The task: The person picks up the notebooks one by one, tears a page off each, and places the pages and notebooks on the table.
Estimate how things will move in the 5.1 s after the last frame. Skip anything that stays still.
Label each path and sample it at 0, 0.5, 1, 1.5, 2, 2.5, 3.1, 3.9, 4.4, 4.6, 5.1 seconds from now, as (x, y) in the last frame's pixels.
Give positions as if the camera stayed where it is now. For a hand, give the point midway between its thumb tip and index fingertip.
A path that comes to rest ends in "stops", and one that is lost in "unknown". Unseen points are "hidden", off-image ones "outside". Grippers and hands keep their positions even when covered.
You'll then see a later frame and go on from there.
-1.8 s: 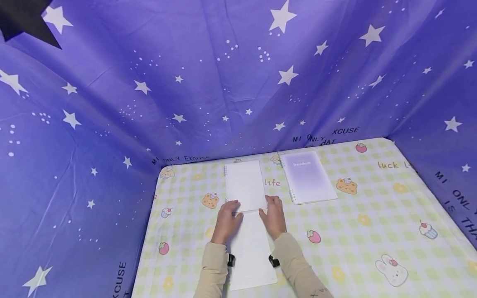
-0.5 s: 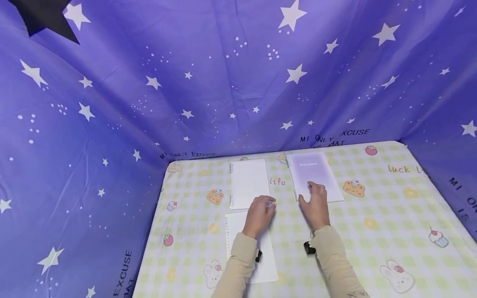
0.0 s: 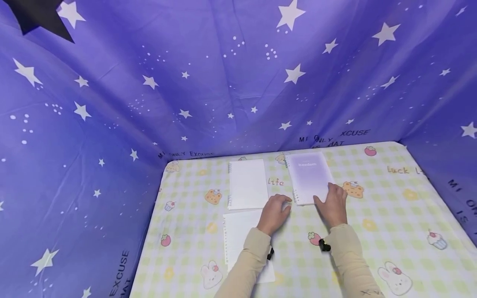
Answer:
purple spiral notebook: (312, 177) (310, 177) (311, 177) (311, 176) (311, 175) (311, 176) (310, 174) (306, 174) (304, 176) (302, 177) (295, 177)
left hand: (297, 205) (310, 204) (315, 200) (315, 198) (314, 196) (314, 197) (314, 197) (306, 193) (297, 185) (291, 180) (272, 179)
right hand: (330, 190) (333, 192) (333, 192) (335, 191) (339, 189) (341, 186) (340, 182) (312, 186) (301, 191) (299, 193) (292, 198)

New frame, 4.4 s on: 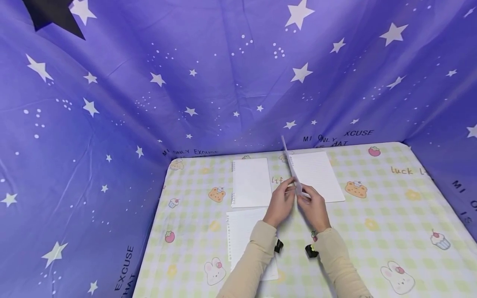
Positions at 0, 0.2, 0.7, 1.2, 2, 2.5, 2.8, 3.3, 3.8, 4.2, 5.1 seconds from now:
purple spiral notebook: (309, 175) (307, 176) (300, 176) (298, 177) (296, 178) (296, 177) (295, 178) stops
left hand: (301, 184) (296, 179) (277, 177) (267, 186) (266, 197) (276, 193) (288, 191) (307, 198) (306, 199) unknown
right hand: (305, 190) (303, 192) (296, 197) (291, 200) (289, 206) (301, 189) (316, 177) (332, 177) (332, 178) (332, 176) (335, 168)

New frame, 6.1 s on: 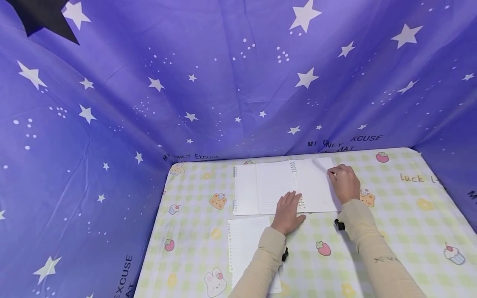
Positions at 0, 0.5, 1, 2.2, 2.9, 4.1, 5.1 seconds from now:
white perforated notebook page: (317, 182) (315, 183) (312, 181) (308, 187) (308, 187) (310, 194) (313, 211)
left hand: (309, 205) (312, 201) (313, 200) (304, 191) (303, 191) (307, 193) (300, 190)
right hand: (337, 172) (331, 177) (325, 190) (320, 200) (319, 202) (334, 206) (339, 226)

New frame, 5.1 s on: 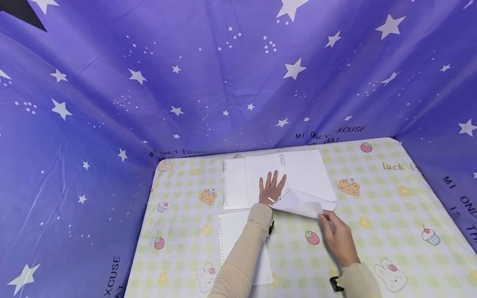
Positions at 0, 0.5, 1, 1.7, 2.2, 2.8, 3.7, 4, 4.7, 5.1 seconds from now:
white perforated notebook page: (303, 203) (301, 206) (300, 208) (298, 217) (299, 224) (298, 228) (298, 222) (300, 218) (311, 235) (312, 239)
left hand: (289, 183) (294, 185) (294, 184) (293, 187) (295, 190) (298, 193) (281, 205) (285, 218) (294, 230) (295, 233)
right hand: (327, 216) (321, 222) (317, 225) (315, 232) (321, 238) (325, 238) (333, 226) (337, 222) (339, 216) (336, 223)

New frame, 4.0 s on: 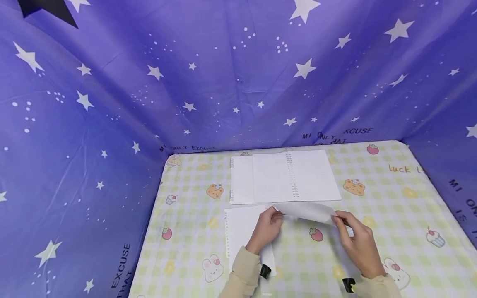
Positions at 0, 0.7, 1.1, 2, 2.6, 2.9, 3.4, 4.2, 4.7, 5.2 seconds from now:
white perforated notebook page: (306, 213) (317, 230) (317, 234) (318, 239) (314, 239) stops
left hand: (290, 214) (299, 226) (300, 229) (296, 227) (277, 207) (270, 196) (265, 194) (262, 193) (263, 192) (264, 190)
right hand: (341, 218) (344, 214) (341, 220) (342, 227) (324, 205) (308, 198) (297, 197) (298, 196) (298, 195) (293, 196)

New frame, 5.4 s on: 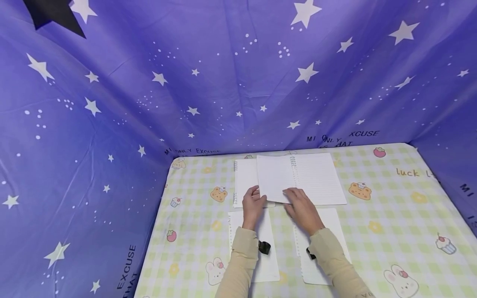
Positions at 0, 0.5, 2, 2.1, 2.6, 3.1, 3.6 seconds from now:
purple spiral notebook: (299, 179) (300, 178) (311, 177) (312, 176) stops
left hand: (268, 191) (274, 188) (302, 186) (306, 187) (306, 189) (311, 195) (315, 201)
right hand: (291, 198) (282, 194) (301, 187) (303, 187) (310, 186) (320, 187) (333, 188)

